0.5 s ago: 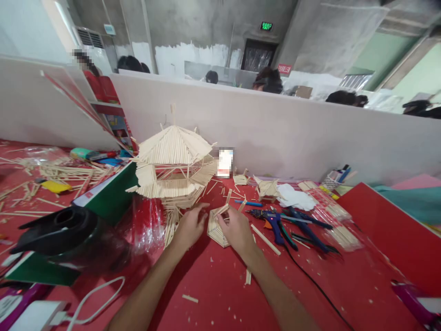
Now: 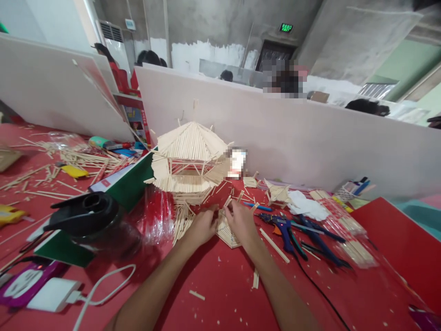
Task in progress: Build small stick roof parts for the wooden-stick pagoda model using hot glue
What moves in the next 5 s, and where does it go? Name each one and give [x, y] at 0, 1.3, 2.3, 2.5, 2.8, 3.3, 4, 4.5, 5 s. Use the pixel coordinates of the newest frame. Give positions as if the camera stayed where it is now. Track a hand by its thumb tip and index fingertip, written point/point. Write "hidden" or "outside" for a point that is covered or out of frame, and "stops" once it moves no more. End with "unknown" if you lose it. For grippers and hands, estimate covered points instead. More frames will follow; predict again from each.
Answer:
small hexagonal stick roof piece: [229, 229] [229, 230] [233, 222] stops
blue hot glue gun: [281, 224] [281, 224] [281, 224] [281, 224] [281, 224] [298, 226] [241, 219] stops
short wooden stick post: [227, 203] [225, 202] [242, 193] stops
left hand: [218, 220]/[222, 206] [217, 221]/[221, 206] [219, 213]/[222, 210] [216, 211]/[220, 208] [217, 215]/[218, 211] [215, 213]/[219, 207] [224, 226]/[221, 208] stops
right hand: [226, 207]/[226, 209] [225, 210]/[224, 208] [246, 237]/[238, 238] [266, 228]/[264, 235] [281, 229]/[288, 237] [296, 240]/[292, 245] [241, 222]/[237, 220] [236, 221]/[233, 223] [236, 221]/[234, 224]

